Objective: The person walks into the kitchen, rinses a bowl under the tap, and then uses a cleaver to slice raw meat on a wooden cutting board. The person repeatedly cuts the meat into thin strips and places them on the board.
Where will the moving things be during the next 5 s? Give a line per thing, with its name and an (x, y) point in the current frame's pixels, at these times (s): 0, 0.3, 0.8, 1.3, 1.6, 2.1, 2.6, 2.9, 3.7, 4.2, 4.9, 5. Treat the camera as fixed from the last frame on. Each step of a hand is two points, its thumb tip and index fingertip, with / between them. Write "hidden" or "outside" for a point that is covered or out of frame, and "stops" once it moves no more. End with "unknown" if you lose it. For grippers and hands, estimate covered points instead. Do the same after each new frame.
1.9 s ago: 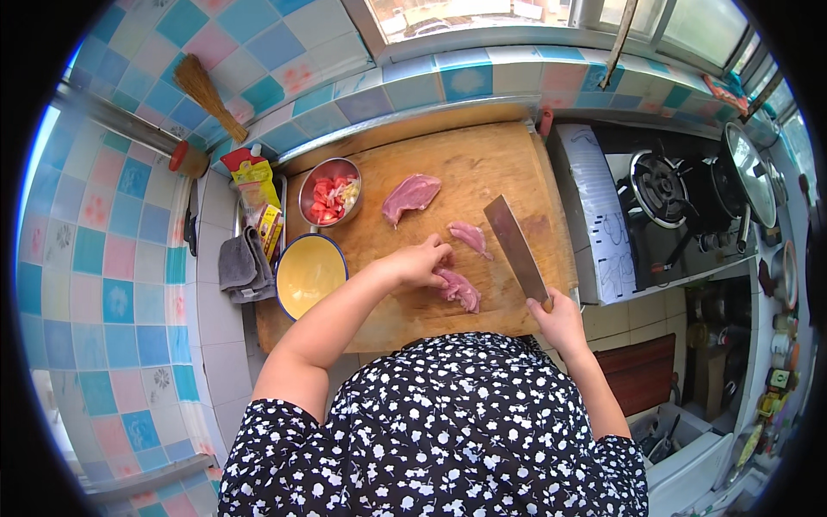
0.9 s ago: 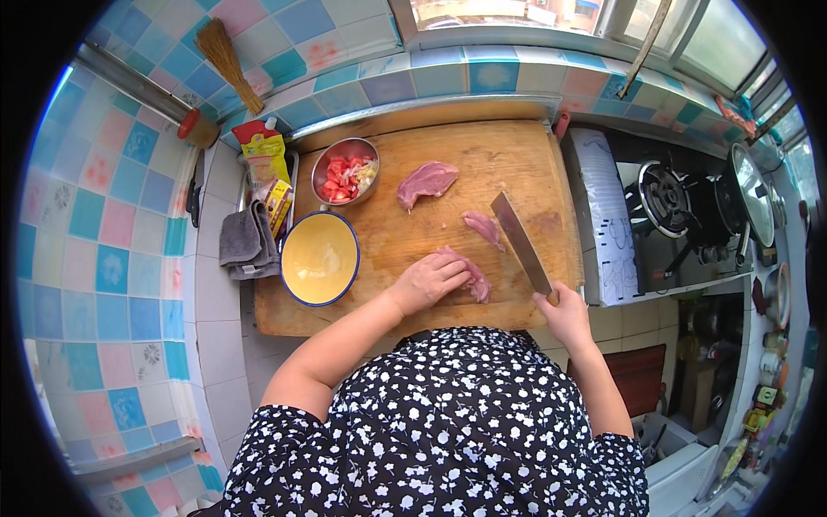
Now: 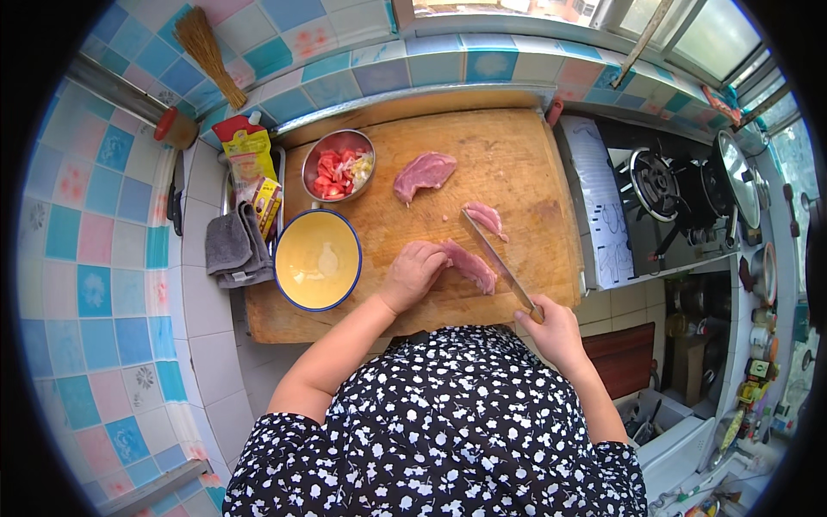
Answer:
steel cleaver: (499, 261) (484, 264) (469, 266) (437, 238) (494, 274) (493, 269) (507, 277) (458, 236) (477, 247) (478, 255) (464, 243) (487, 259)
left hand: (443, 266)/(446, 257) (440, 274)/(448, 258) (456, 282)/(467, 267) (459, 281)/(468, 266) (459, 278)/(468, 265) (459, 277)/(467, 266) (459, 277)/(468, 266) (457, 276)/(465, 265) (453, 271)/(459, 259) stops
right hand: (515, 314)/(524, 301) (508, 314)/(517, 300) (506, 310)/(513, 298) (486, 282)/(485, 270) (523, 315)/(521, 299) (523, 314)/(522, 300) (537, 319)/(533, 301) (501, 278)/(498, 266) (516, 296)/(521, 283) (516, 302)/(519, 287) (503, 284)/(505, 275) (521, 299)/(521, 289)

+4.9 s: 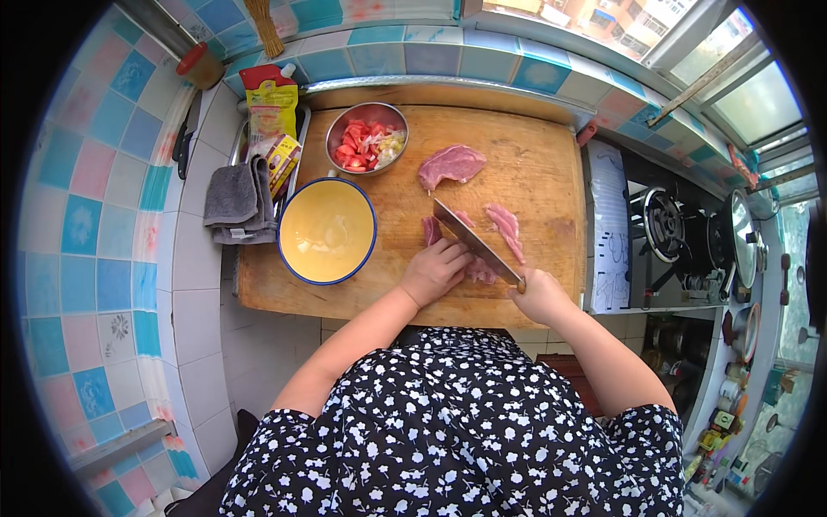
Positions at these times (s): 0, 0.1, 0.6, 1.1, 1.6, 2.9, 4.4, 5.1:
steel cleaver: (476, 243) (495, 262) (481, 236) (483, 244) (495, 258) (460, 223) (511, 231) (482, 248)
right hand: (507, 290)/(509, 282) (521, 309)/(522, 298) (511, 287)/(514, 279) (516, 296)/(520, 289) (524, 303)/(522, 290) (500, 275)/(497, 266) (530, 291)/(538, 283) (517, 292)/(523, 290)

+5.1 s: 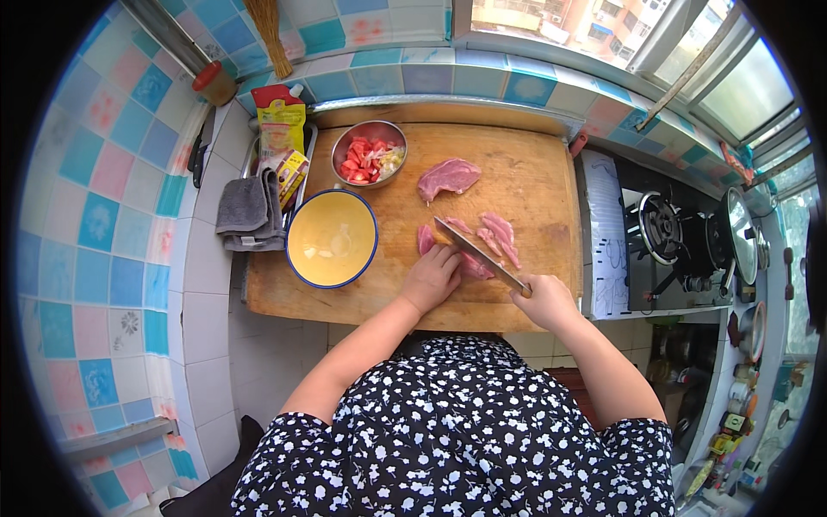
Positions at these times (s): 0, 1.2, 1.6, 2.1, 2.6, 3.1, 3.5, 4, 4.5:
steel cleaver: (479, 255) (448, 238) (462, 243) (482, 259) (489, 266) (494, 268) (476, 246) (479, 241) (481, 249)
raw meat slab for slicing: (473, 265) (469, 268) (468, 267) (475, 273) (473, 270) (468, 269) (465, 267) (456, 261) (465, 266)
small raw meat chunk: (424, 239) (424, 239) (424, 239) (424, 239) (424, 239) (424, 239) (424, 239) (405, 237) (399, 240)
left hand: (456, 271)/(459, 257) (459, 272)/(460, 259) (459, 273)/(459, 262) (460, 271)/(461, 261) (458, 270)/(458, 262) (457, 268)/(457, 259) (455, 269)/(457, 259) (430, 258)/(427, 242) (454, 272)/(458, 260)
right hand: (513, 295)/(520, 294) (487, 273)/(489, 271) (496, 281)/(497, 278) (513, 295)/(513, 293) (520, 304)/(518, 300) (518, 306)/(520, 304) (505, 289)/(508, 286) (509, 287)/(510, 281) (513, 290)/(512, 281)

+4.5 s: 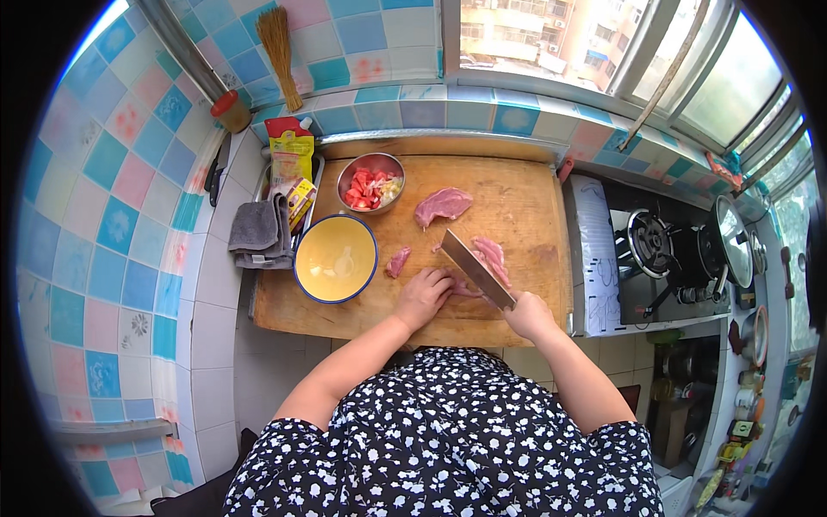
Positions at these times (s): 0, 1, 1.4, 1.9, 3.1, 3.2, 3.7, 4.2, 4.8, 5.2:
steel cleaver: (476, 270) (504, 248) (473, 264) (470, 266) (447, 248) (444, 245) (444, 246) (470, 254) (457, 263) (452, 256)
left hand: (450, 292)/(453, 281) (469, 272)/(474, 258) (449, 285)/(453, 275) (455, 283)/(457, 274) (457, 286)/(462, 276) (457, 285)/(462, 275) (456, 286)/(459, 276) (450, 286)/(455, 278) stops
right hand: (506, 308)/(505, 301) (518, 297)/(521, 294) (499, 305)/(501, 300) (492, 308)/(499, 304) (477, 286)/(479, 278) (475, 284)/(476, 276) (477, 283)/(479, 275) (496, 294)/(500, 285) (489, 300)/(494, 294) (481, 293)/(486, 289)

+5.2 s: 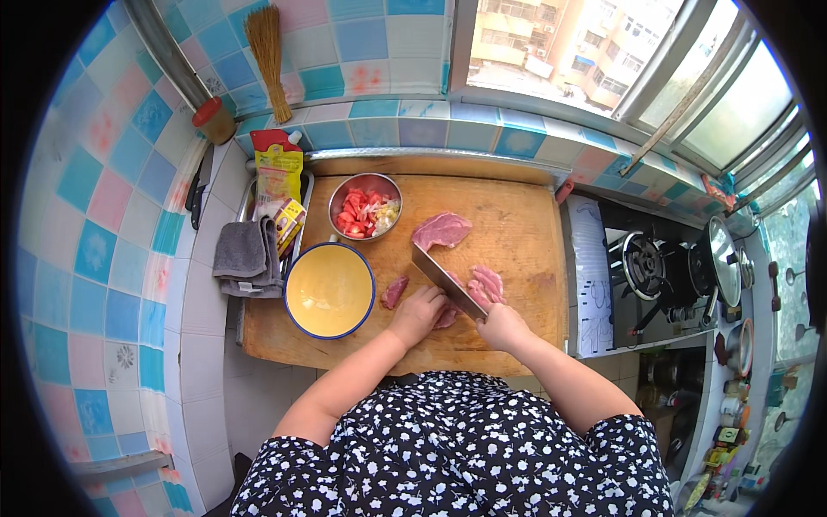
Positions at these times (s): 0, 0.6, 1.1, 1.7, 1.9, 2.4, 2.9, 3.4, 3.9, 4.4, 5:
steel cleaver: (447, 282) (463, 297) (483, 292) (457, 293) (448, 287) (472, 301) (468, 288) (449, 295) (452, 291) (457, 289) (468, 295)
left hand: (444, 310)/(444, 303) (447, 312)/(447, 302) (439, 308)/(444, 300) (438, 307)/(438, 301) (439, 309)/(441, 301) (444, 311)/(444, 304) (437, 307)/(436, 300) (438, 309)/(437, 305) (437, 309)/(437, 303) (444, 322)/(453, 313) (421, 313)/(428, 303)
right hand: (477, 321)/(482, 315) (494, 333)/(493, 323) (505, 336)/(507, 331) (489, 332)/(492, 325) (478, 324)/(480, 317) (498, 340)/(502, 336) (495, 331)/(499, 325) (481, 332)/(487, 329) (483, 332)/(490, 329) (482, 335)/(487, 331) (493, 340)/(498, 335)

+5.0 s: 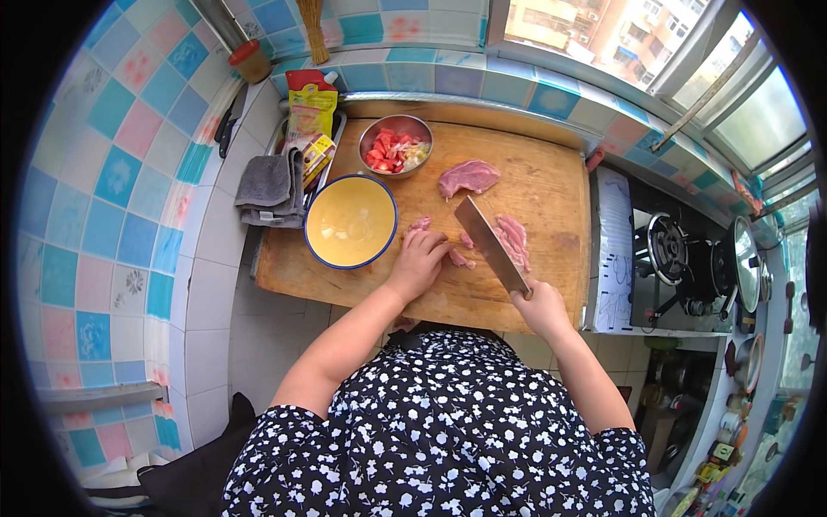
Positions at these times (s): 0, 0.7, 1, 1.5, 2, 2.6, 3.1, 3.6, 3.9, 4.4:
steel cleaver: (491, 246) (472, 253) (457, 238) (470, 247) (489, 266) (510, 264) (565, 259) (518, 262) (481, 263) (517, 254)
narrow raw meat piece with fatty edge: (513, 231) (513, 231) (513, 231) (513, 231) (513, 231) (513, 231) (513, 232) (476, 187) (439, 236) (473, 258)
left hand: (442, 259)/(450, 249) (452, 265)/(453, 257) (448, 258)/(448, 250) (462, 271)/(463, 264) (463, 269)/(463, 262) (461, 237)/(460, 232) (504, 237)/(517, 220) (468, 195)/(475, 184) (438, 239)/(441, 229) (462, 258)/(469, 247)
right hand: (512, 295)/(517, 292) (499, 295)/(503, 295) (482, 281)/(488, 280) (495, 290)/(499, 288) (506, 310)/(512, 308) (521, 317)/(523, 320) (561, 310)/(558, 317) (525, 316)/(525, 319) (501, 307)/(507, 312) (533, 300)/(536, 302)

